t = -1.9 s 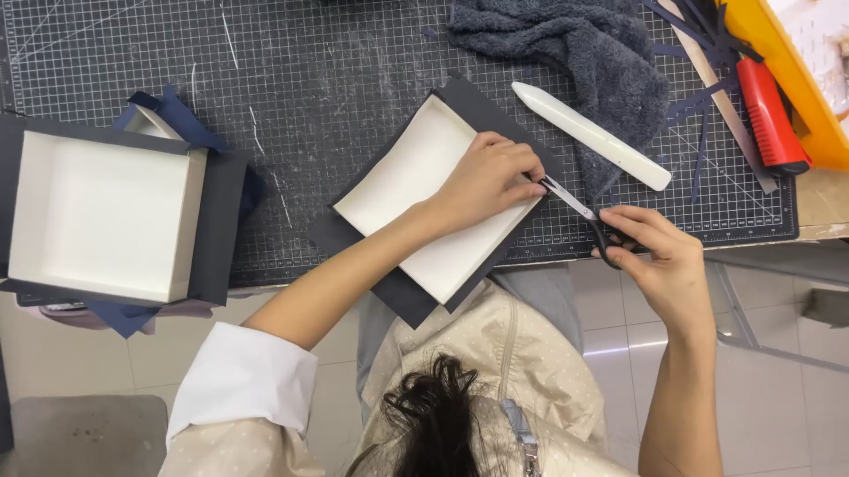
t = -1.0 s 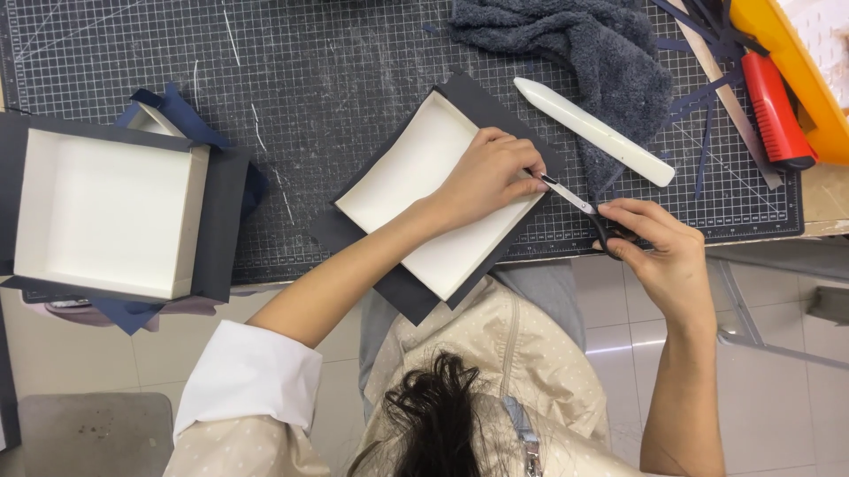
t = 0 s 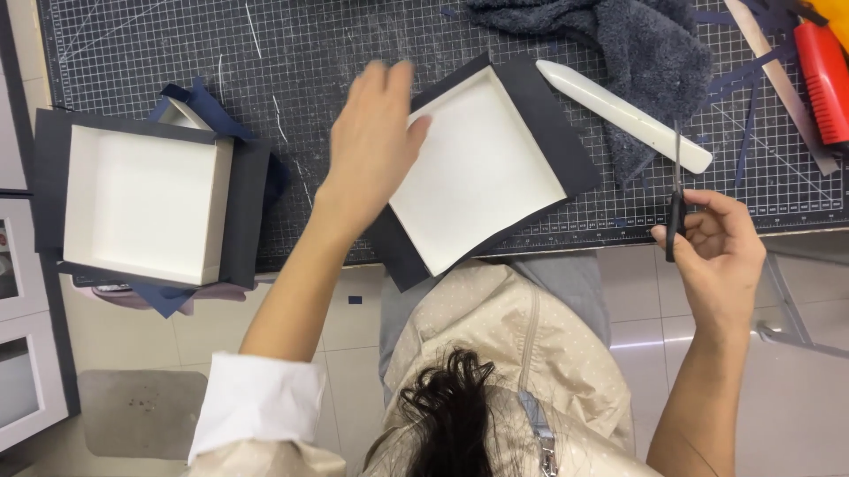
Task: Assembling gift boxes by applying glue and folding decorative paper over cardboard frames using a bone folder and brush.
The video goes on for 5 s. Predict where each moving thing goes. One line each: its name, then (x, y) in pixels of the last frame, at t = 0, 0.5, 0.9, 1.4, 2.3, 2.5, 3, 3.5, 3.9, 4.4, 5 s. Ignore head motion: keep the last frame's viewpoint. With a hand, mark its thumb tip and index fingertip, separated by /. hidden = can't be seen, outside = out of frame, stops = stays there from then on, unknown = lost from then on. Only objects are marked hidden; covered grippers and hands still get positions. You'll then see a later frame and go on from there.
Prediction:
shallow white box with dark paper covering: (475, 170) (477, 168) (464, 163) (474, 160) (465, 168) (467, 161) (479, 151) (474, 147) stops
black-handled scissors: (678, 191) (729, 177) (718, 176) stops
wooden-handled glue brush: hidden hidden outside outside outside outside outside (557, 282) (523, 305) (602, 240) (725, 193)
left hand: (421, 120)/(406, 83) (419, 108)/(390, 143) (478, 251)/(548, 200) (503, 187)/(532, 125) (439, 287)/(432, 201) (450, 270)/(437, 198) (474, 267)/(447, 199) stops
right hand: (658, 229)/(685, 196) (715, 217)/(735, 183) outside outside outside outside outside (531, 259)/(520, 242) (486, 273)/(485, 271) (567, 205)/(557, 210) (664, 169)/(644, 183)

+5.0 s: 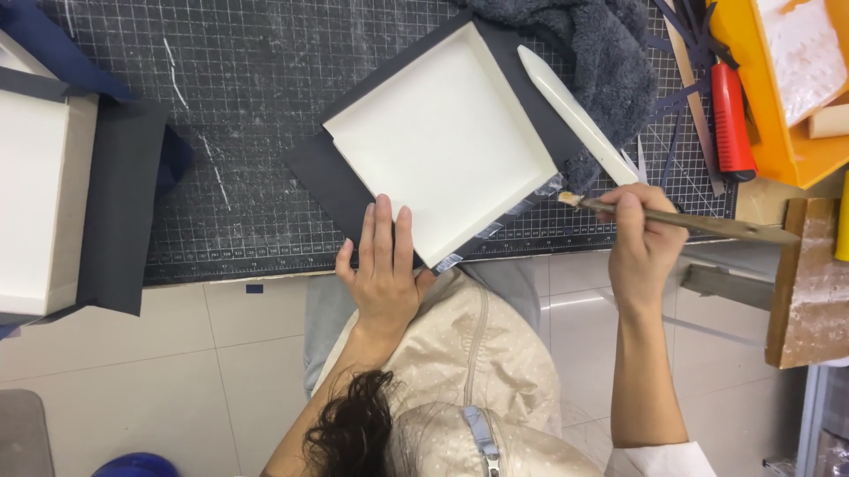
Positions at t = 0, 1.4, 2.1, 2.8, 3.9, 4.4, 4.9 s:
wooden-handled glue brush: (677, 219) (502, 332) (505, 323) (617, 270) (653, 249) (663, 200) (679, 197)
right hand: (625, 190)/(602, 200) (453, 296)/(447, 297) (459, 291)/(452, 296) (537, 238)/(526, 257) (601, 208)/(574, 222) (627, 177)/(603, 189) (648, 177)/(619, 187)

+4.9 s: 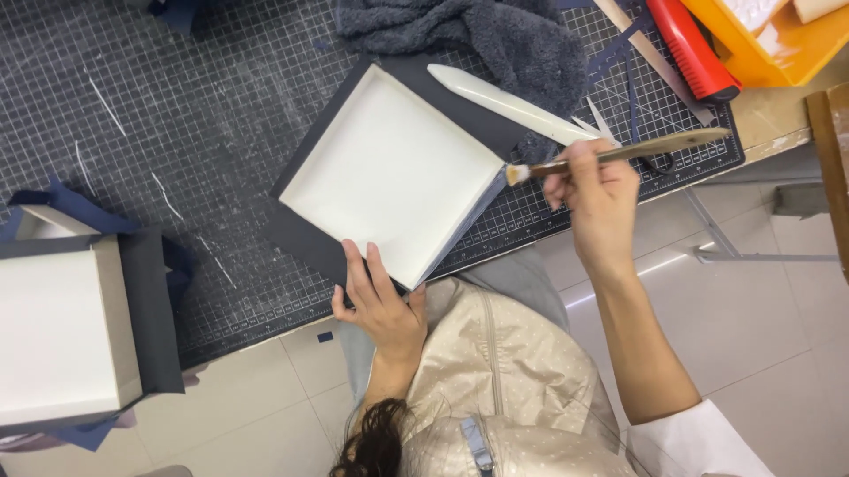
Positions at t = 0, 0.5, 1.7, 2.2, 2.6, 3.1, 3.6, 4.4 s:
wooden-handled glue brush: (617, 154) (630, 161) (482, 230) (470, 216) (450, 234) (611, 86) (567, 133) (541, 134)
left hand: (425, 287)/(371, 246) (428, 286)/(373, 247) (403, 282)/(377, 241) (410, 281)/(382, 238) (410, 284)/(382, 244) (471, 151)/(498, 110) (497, 136)/(514, 73) (498, 133)/(512, 70)
right hand: (579, 144)/(556, 163) (601, 144)/(575, 162) (412, 253)/(428, 257) (404, 243)/(418, 259) (389, 262)/(403, 274) (557, 115)/(558, 115) (519, 142)/(521, 145) (518, 140)/(521, 145)

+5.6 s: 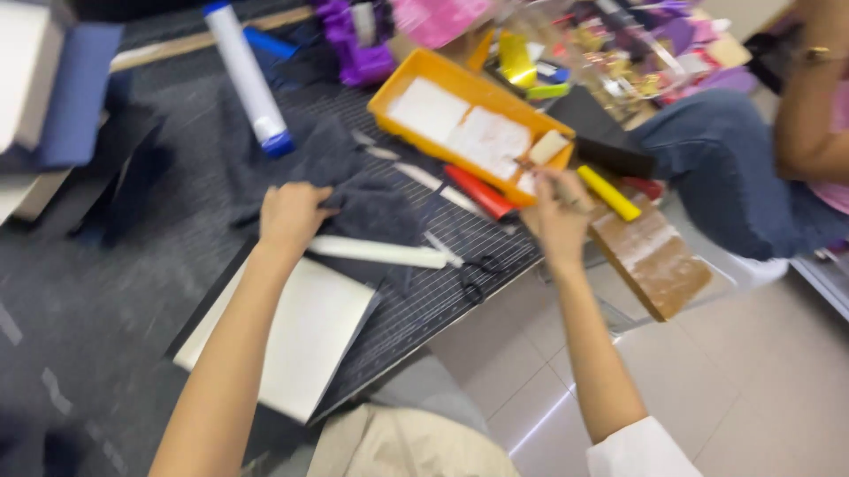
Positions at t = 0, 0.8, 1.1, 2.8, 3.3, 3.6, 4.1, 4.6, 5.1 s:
shallow white box with dark paper covering: (281, 331) (281, 331) (282, 333) (250, 331) (253, 330) (259, 320) stops
wooden-handled glue brush: (554, 186) (525, 186) stops
left hand: (329, 213)/(331, 194) (239, 453)/(238, 440) (263, 440)/(256, 419) unknown
right hand: (541, 178)/(538, 171) (440, 252)/(424, 239) (372, 291)/(366, 290) (354, 311)/(357, 306) (355, 309)/(358, 309) (363, 296)/(368, 291) (359, 255)/(372, 265) (389, 222)/(381, 220) (396, 232)/(374, 216)

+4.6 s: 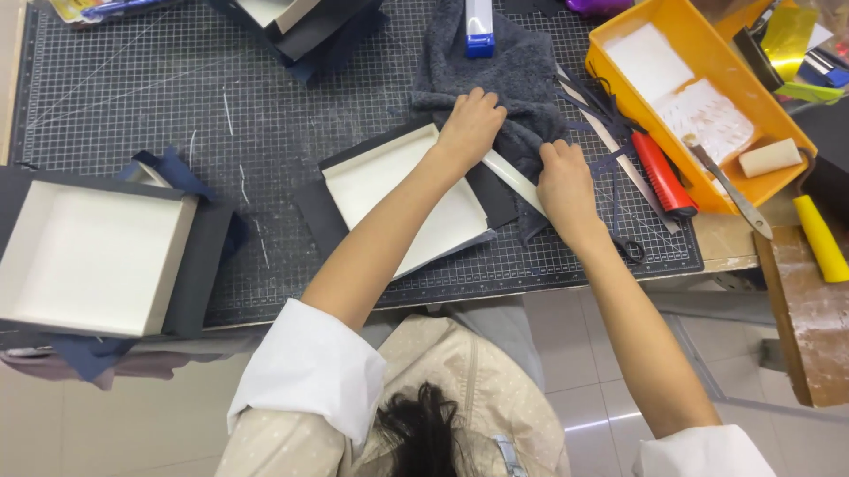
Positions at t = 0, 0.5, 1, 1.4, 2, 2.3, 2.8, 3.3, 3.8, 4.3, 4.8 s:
white bone folder: (517, 182) (517, 182) (546, 196) (491, 251) (546, 207) (545, 240) stops
left hand: (488, 124)/(495, 119) (467, 142)/(492, 112) (451, 252)/(463, 223) (471, 246)/(474, 200) (445, 268)/(469, 204) (418, 274)/(452, 222) (462, 260)/(465, 263) (470, 249)/(467, 254) (407, 262)/(407, 263) (357, 268)/(361, 277) (371, 276)/(364, 277)
right hand: (551, 166)/(544, 161) (557, 178)/(543, 153) (537, 212)/(539, 187) (494, 283)/(487, 247) (545, 227)/(537, 196) (484, 264)/(475, 259) (483, 241)/(477, 251) (487, 246)/(473, 257) (446, 264)/(439, 260) (428, 263)/(424, 269) (502, 240)/(508, 217)

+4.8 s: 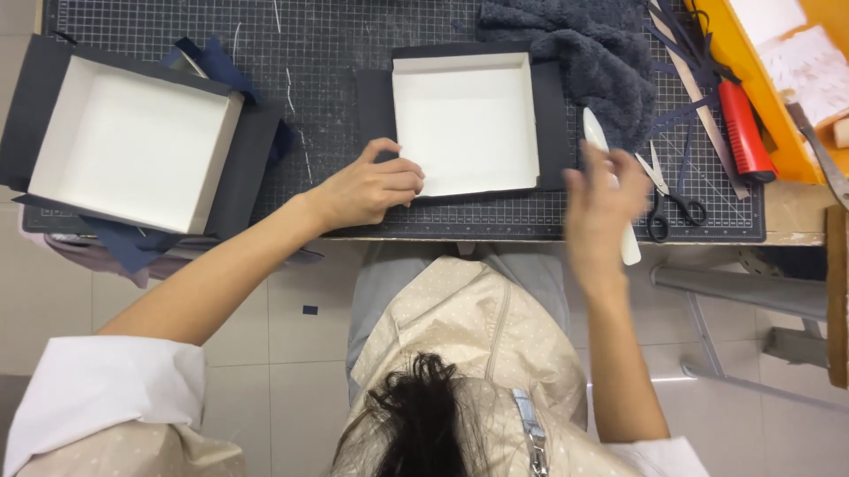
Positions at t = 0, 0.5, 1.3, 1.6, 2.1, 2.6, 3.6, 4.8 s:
shallow white box with dark paper covering: (466, 125) (454, 125) (453, 121) (451, 120) (462, 127) (439, 106) (475, 107) (474, 109)
white bone folder: (610, 186) (555, 134) (478, 219) (528, 123) (566, 150) (589, 174) (504, 231) (509, 228)
left hand: (421, 198)/(413, 198) (483, 238)/(500, 167) (483, 229)/(498, 165) (484, 231)/(498, 166) (450, 127)/(444, 42) (386, 62)/outside (500, 97)/(558, 2) (497, 100)/outside
right hand: (565, 175)/(577, 150) (559, 165)/(564, 129) (466, 223)/(477, 190) (536, 152)/(531, 118) (580, 162)/(568, 117) (587, 157)/(571, 141) (469, 210)/(456, 178) (499, 189)/(474, 159)

